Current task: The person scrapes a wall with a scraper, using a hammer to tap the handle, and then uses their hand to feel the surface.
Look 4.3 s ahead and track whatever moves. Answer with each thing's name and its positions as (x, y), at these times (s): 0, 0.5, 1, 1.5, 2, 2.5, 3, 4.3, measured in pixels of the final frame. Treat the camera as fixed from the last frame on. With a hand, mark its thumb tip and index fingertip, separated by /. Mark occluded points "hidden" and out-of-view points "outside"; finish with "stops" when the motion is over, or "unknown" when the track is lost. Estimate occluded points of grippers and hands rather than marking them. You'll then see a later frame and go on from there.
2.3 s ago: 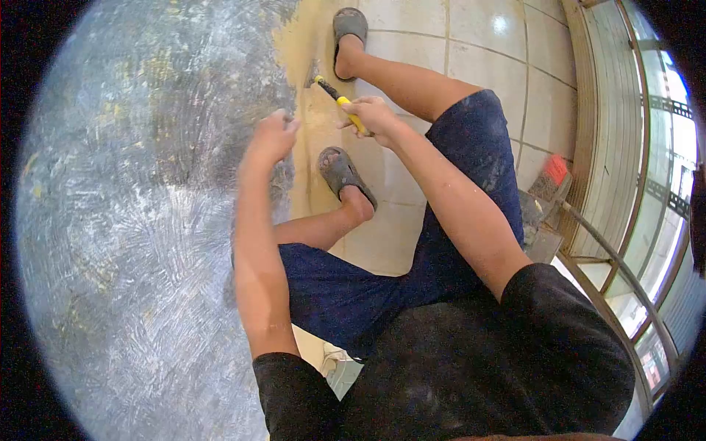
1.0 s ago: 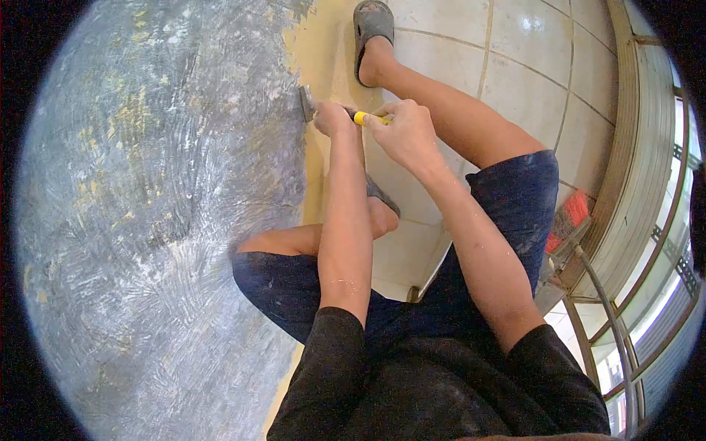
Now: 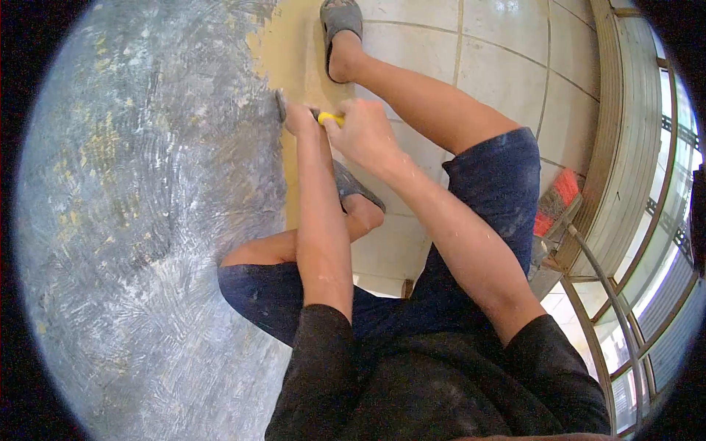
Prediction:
scraper with yellow and black handle: (316, 115) (320, 111) (315, 112) (318, 105) (312, 106) (314, 96) (312, 108) (315, 112)
left hand: (288, 97)/(300, 97) (298, 97)/(309, 98) (292, 93)/(304, 96) (294, 93)/(303, 93) (292, 89)/(297, 86) (292, 85)/(301, 82) (293, 87)/(302, 88) (293, 97)/(304, 99)

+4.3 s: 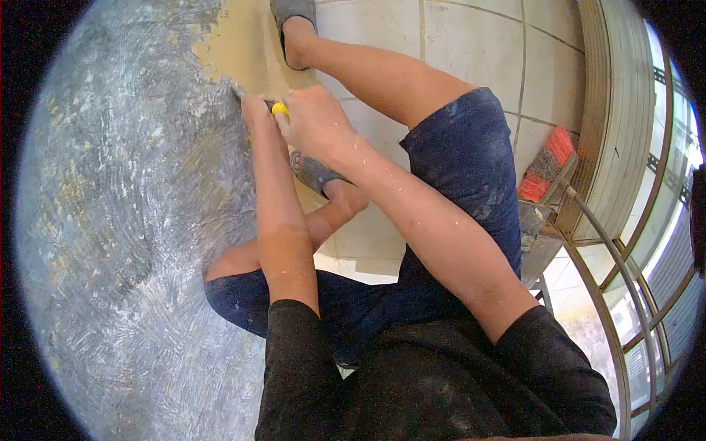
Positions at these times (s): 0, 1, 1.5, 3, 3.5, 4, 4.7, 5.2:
scraper with yellow and black handle: (271, 106) (262, 97) (263, 84) (261, 75) (259, 82) (260, 76) (256, 77) (262, 66)
left hand: (252, 94)/(263, 94) (247, 79)/(253, 81) (250, 73)/(256, 79) (246, 72)/(252, 71) (238, 68)/(248, 66) (241, 65)/(249, 64) (230, 64)/(240, 62) (233, 59)/(247, 60)
right hand: (281, 116)/(293, 114) (273, 107)/(288, 103) (272, 99)/(288, 97) (279, 81)/(290, 81) (270, 89)/(292, 90) (267, 92)/(291, 96) (266, 97)/(283, 100) (274, 79)/(285, 76)

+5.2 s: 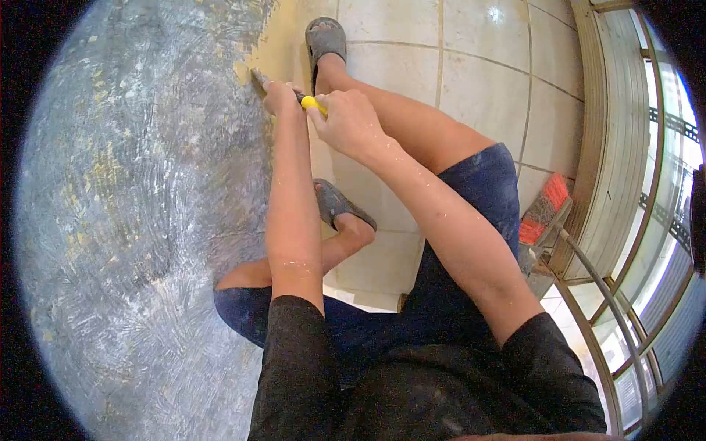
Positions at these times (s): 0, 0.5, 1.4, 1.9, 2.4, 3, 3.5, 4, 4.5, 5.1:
scraper with yellow and black handle: (299, 98) (291, 116) (301, 95) (301, 106) (307, 113) (312, 113) (309, 110) (300, 118) (301, 115) (296, 109)
left hand: (270, 85)/(282, 88) (260, 95)/(274, 96) (275, 81)/(286, 83) (276, 88)/(289, 93) (284, 96)/(294, 103) (290, 97)/(296, 101) (285, 95)/(294, 97) (280, 104)/(286, 104) (279, 97)/(286, 101) (278, 93)/(283, 93)
right hand: (314, 114)/(323, 112) (305, 130)/(317, 131) (313, 105)/(323, 107) (312, 117)/(320, 117) (314, 124)/(323, 124) (322, 121)/(333, 126) (318, 117)/(327, 119) (310, 131)/(321, 130) (311, 125)/(323, 128) (310, 121)/(323, 126)

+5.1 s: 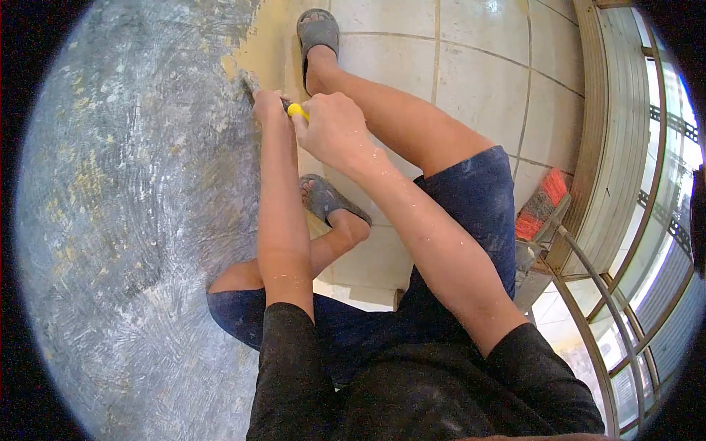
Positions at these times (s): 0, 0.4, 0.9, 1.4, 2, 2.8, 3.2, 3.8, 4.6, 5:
scraper with yellow and black handle: (286, 105) (290, 91) (278, 103) (285, 89) (281, 107) (288, 89) (282, 87) (287, 79) (286, 77) (291, 101)
left hand: (267, 87)/(273, 88) (273, 75)/(283, 75) (248, 84)/(260, 85) (262, 69)/(269, 70) (247, 82)/(261, 83) (268, 70)/(271, 72) (250, 69)/(262, 69) (271, 65)/(273, 65) (271, 60)/(272, 66) (277, 84)/(285, 83)
right hand: (300, 117)/(314, 122) (298, 105)/(311, 108) (291, 124)/(306, 123) (297, 108)/(308, 109) (294, 127)/(306, 125) (305, 106)/(312, 103) (299, 111)/(311, 111) (301, 95)/(313, 99) (297, 92)/(310, 95) (300, 112)/(314, 111)

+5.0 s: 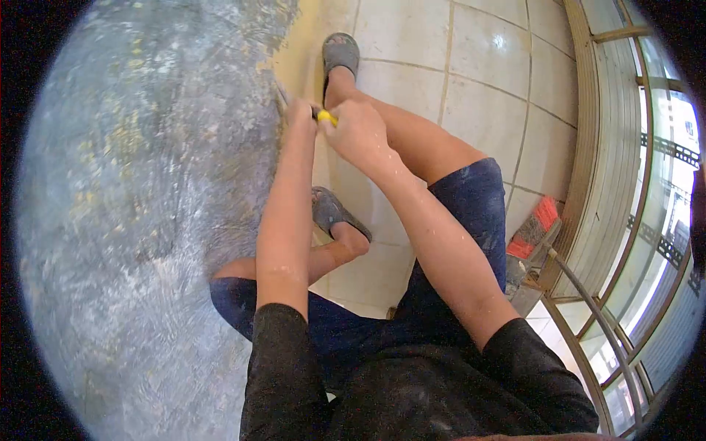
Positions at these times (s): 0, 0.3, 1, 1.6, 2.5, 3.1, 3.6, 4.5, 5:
scraper with yellow and black handle: (316, 112) (321, 180) (311, 259) (322, 259) (308, 240) (308, 276) (315, 277) (297, 297) (297, 296)
left hand: (302, 96)/(310, 97) (313, 170)/(322, 172) (299, 224)/(295, 240) (248, 254)/(237, 252) (232, 276)/(231, 283) (213, 326)/(210, 321) (183, 412)/(179, 425) (186, 371)/(174, 392) unknown
right hand: (327, 121)/(338, 122) (335, 191)/(346, 179) (338, 317)/(346, 289) (341, 296)/(346, 286) (322, 267)/(332, 259) (319, 280)/(335, 285) (328, 281)/(340, 277) (313, 304)/(316, 292) (310, 304)/(316, 292)

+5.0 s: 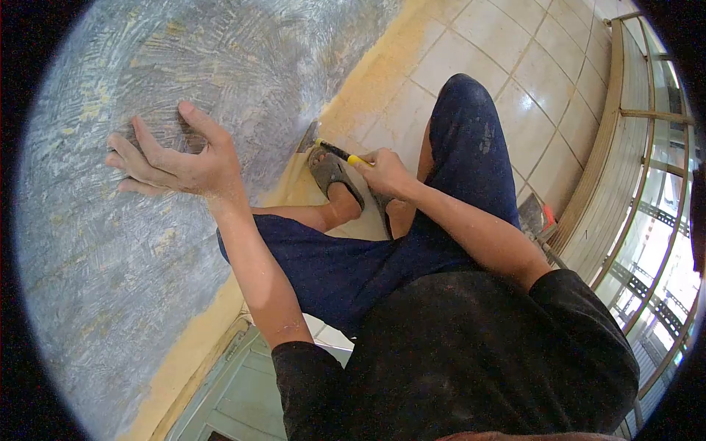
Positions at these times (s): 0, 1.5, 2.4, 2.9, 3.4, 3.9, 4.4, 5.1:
scraper with yellow and black handle: (340, 153) (343, 146) (340, 149) (341, 148) (344, 144) (346, 141) (354, 138) (355, 137)
right hand: (355, 164)/(359, 161) (358, 154)/(369, 160) (355, 157)/(363, 162) (353, 156)/(362, 155) (360, 154)/(366, 160) (362, 151)/(368, 154) (366, 153)/(377, 163) (366, 142)/(376, 152)

